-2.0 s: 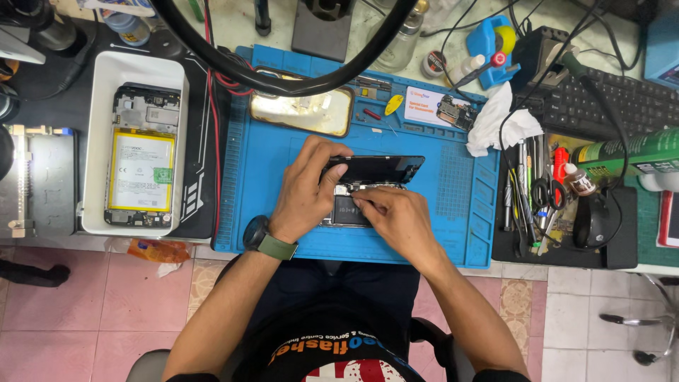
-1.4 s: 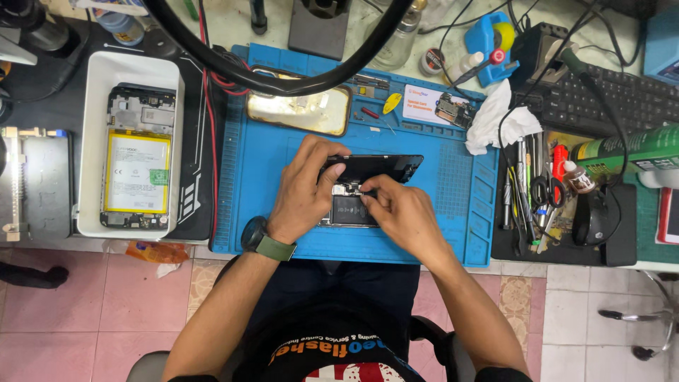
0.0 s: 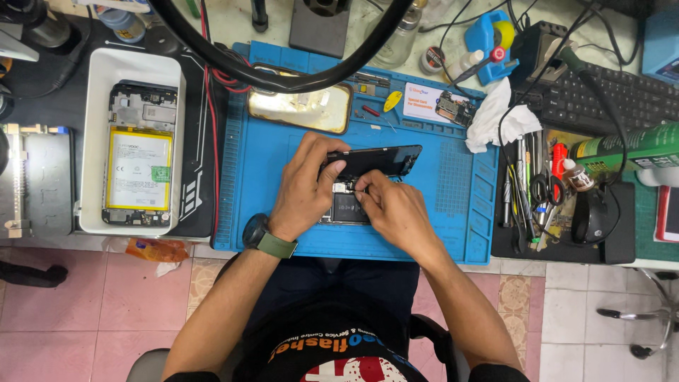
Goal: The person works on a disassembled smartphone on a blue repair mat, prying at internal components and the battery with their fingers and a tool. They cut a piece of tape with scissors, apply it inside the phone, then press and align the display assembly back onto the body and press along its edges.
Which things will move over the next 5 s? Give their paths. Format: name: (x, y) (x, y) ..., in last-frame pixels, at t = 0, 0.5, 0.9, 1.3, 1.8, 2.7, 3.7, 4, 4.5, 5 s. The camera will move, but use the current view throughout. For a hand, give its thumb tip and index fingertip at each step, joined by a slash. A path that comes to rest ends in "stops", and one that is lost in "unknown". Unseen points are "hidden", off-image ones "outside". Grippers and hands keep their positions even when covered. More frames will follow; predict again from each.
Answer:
black phone display assembly: (372, 161) (367, 154) (365, 164) (360, 166) (371, 156) (386, 168) (380, 171) (380, 170) (379, 175) (382, 177)
left hand: (341, 164)/(344, 150) (338, 156)/(336, 141) (335, 163)/(334, 144) (332, 167)/(330, 149) (344, 158)/(342, 144) (351, 165)/(354, 157) (345, 171)/(347, 162) (347, 170)/(349, 161) (346, 173)/(351, 163) (345, 179)/(350, 169)
right hand: (360, 195)/(363, 189) (402, 191)/(404, 186) (453, 207)/(457, 203) (458, 213)/(460, 209) (375, 210)/(376, 200) (369, 210)/(366, 190) (371, 209)/(365, 189) (368, 214)/(364, 188) (376, 206)/(371, 189) (366, 212)/(360, 195)

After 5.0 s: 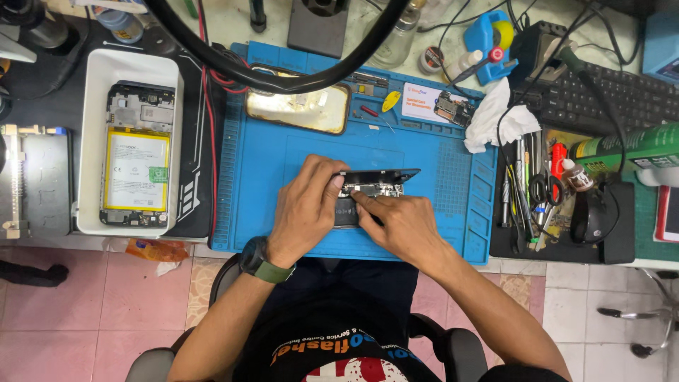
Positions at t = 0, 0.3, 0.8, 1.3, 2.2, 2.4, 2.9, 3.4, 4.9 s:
black phone display assembly: (375, 176) (376, 174) (383, 168) (386, 161) (385, 167) (387, 172) (385, 175) (383, 168) (387, 198)
phone body with black battery: (358, 207) (361, 205) (368, 201) (370, 199) (370, 200) (371, 201) (367, 205) (369, 200) (376, 217)
left hand: (338, 178)/(343, 168) (341, 174)/(344, 164) (341, 171)/(346, 161) (343, 167)/(347, 152) (350, 174)/(347, 166) (352, 180)/(350, 175) (351, 184)/(349, 178) (353, 176)/(352, 166) (362, 215)/(355, 195)
right hand: (360, 211)/(354, 194) (414, 217)/(411, 206) (456, 209)/(454, 199) (453, 205)/(451, 197) (453, 205)/(451, 198) (454, 204)/(451, 197) (389, 209)/(392, 189) (409, 220)/(411, 211) outside

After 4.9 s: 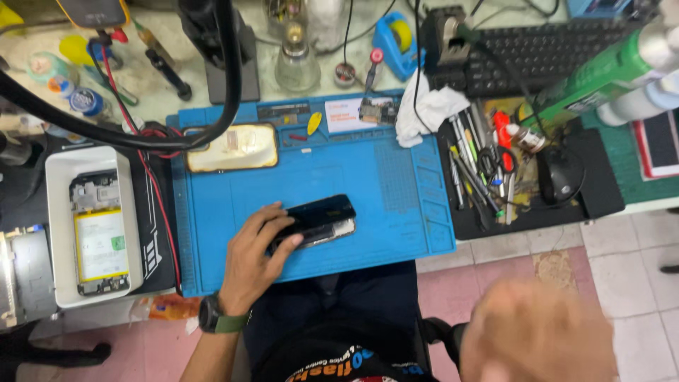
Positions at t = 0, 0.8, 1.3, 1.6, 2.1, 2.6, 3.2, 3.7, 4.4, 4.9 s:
blue tape dispenser with yellow tape: (398, 42) (425, 11) (414, 195) (404, 189) (403, 191) (408, 180) (399, 169) (397, 170) (422, 193) (422, 193)
left hand: (301, 236)/(291, 219) (296, 253)/(288, 214) (319, 253)/(303, 202) (320, 248)/(310, 197) (382, 232)/(368, 199) (398, 205)/(391, 184) (389, 192)/(382, 173) (399, 193)/(385, 172) (388, 174)/(390, 163) (405, 189)/(403, 180)
right hand: outside (418, 39)/outside (416, 222)/(446, 193) (395, 220)/(425, 197) (403, 222)/(415, 212) (513, 217)/(518, 214) (467, 194)/(476, 186) (408, 188)/(394, 148) (420, 214)/(429, 171) (418, 201)/(422, 182)

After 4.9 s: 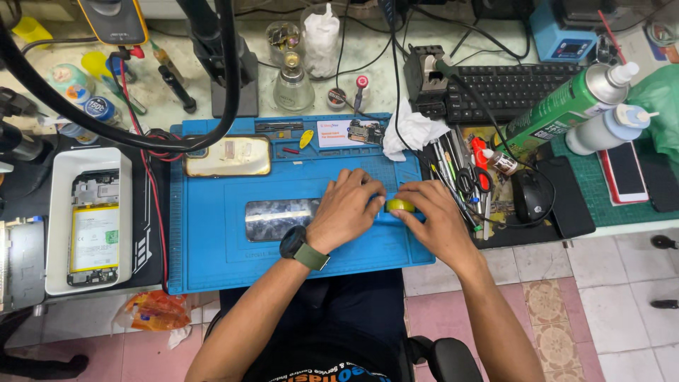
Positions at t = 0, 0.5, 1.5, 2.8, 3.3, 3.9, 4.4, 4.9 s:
black-handled scissors: (475, 189) (475, 189) (474, 188) (425, 250) (390, 254) (387, 251) (391, 251) (476, 264)
left hand: (382, 203)/(381, 195) (389, 199)/(380, 197) (373, 199)/(365, 201) (377, 203)/(371, 205) (376, 201)/(371, 202) (377, 199)/(371, 202) (370, 201)/(364, 203) (390, 230)/(393, 161)
right hand: (393, 214)/(398, 197) (396, 213)/(400, 197) (469, 182)/(481, 168) (408, 258)/(417, 237) (393, 263)/(376, 261) (383, 257)/(373, 252) (395, 259)/(373, 258) (483, 276)/(456, 259)

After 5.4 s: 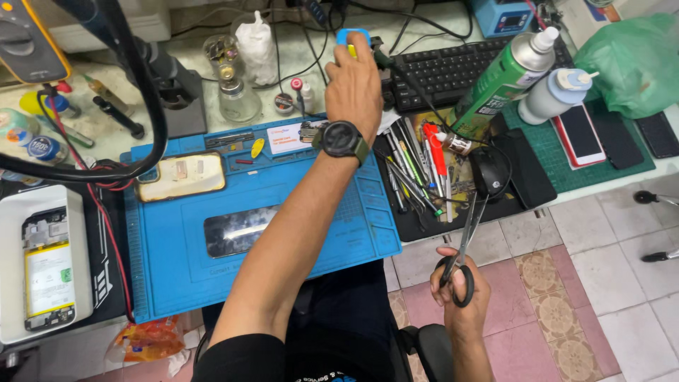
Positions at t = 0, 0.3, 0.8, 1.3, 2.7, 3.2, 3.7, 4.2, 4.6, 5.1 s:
blue tape dispenser with yellow tape: (353, 48) (340, 57) (331, 66) (323, 77) stops
black-handled scissors: (460, 258) (471, 259) (461, 255) (411, 232) (329, 280) (371, 253) (371, 237) (382, 237) (339, 236) (407, 214)
small piece of tape: hidden hidden hidden (339, 250) (315, 249) (307, 247) (312, 253) (325, 269) (322, 281) (306, 259)
left hand: (363, 66)/(349, 26) (348, 60)/(334, 28) (353, 78)/(345, 34) (319, 266)/(321, 251) (302, 258)/(305, 247) (297, 261)/(297, 250) (304, 270)/(299, 255) (302, 267)/(298, 255) (313, 291)/(314, 277) (302, 269)/(300, 262)
right hand: (457, 268)/(441, 250) (465, 272)/(451, 252) (450, 267)/(442, 247) (365, 263)/(383, 224) (318, 319)/(336, 276) (330, 288)/(355, 246) (322, 262)/(352, 225) (334, 271)/(358, 232) (337, 287)/(335, 248) (363, 252)/(378, 213)

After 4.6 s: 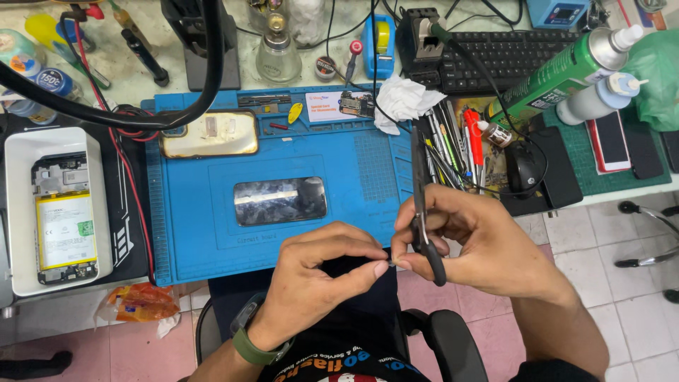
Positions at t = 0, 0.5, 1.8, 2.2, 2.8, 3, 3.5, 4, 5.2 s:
black-handled scissors: (420, 218) (492, 202) (399, 253) (442, 195) (420, 197) (420, 197) (420, 197) (420, 197) (427, 196)
small piece of tape: (389, 261) (376, 237) (388, 231) hidden hidden hidden hidden hidden hidden
slim metal tweezers: hidden hidden hidden hidden hidden hidden (443, 163) (426, 236) hidden
left hand: (381, 270)/(381, 256) (371, 247)/(370, 240) (375, 232)/(378, 222) (326, 222)/(334, 219) (329, 260)/(303, 237) (323, 264)/(305, 244) (336, 270)/(315, 250) (341, 264)/(319, 251) (336, 249)/(343, 249)
right hand: (407, 268)/(403, 229) (429, 235)/(446, 198) (380, 278)/(390, 241) (430, 212)/(448, 193) (463, 171)/(466, 168) (461, 190)/(466, 186) (447, 173)/(451, 165) (424, 220)/(426, 214) (430, 226)/(446, 195)

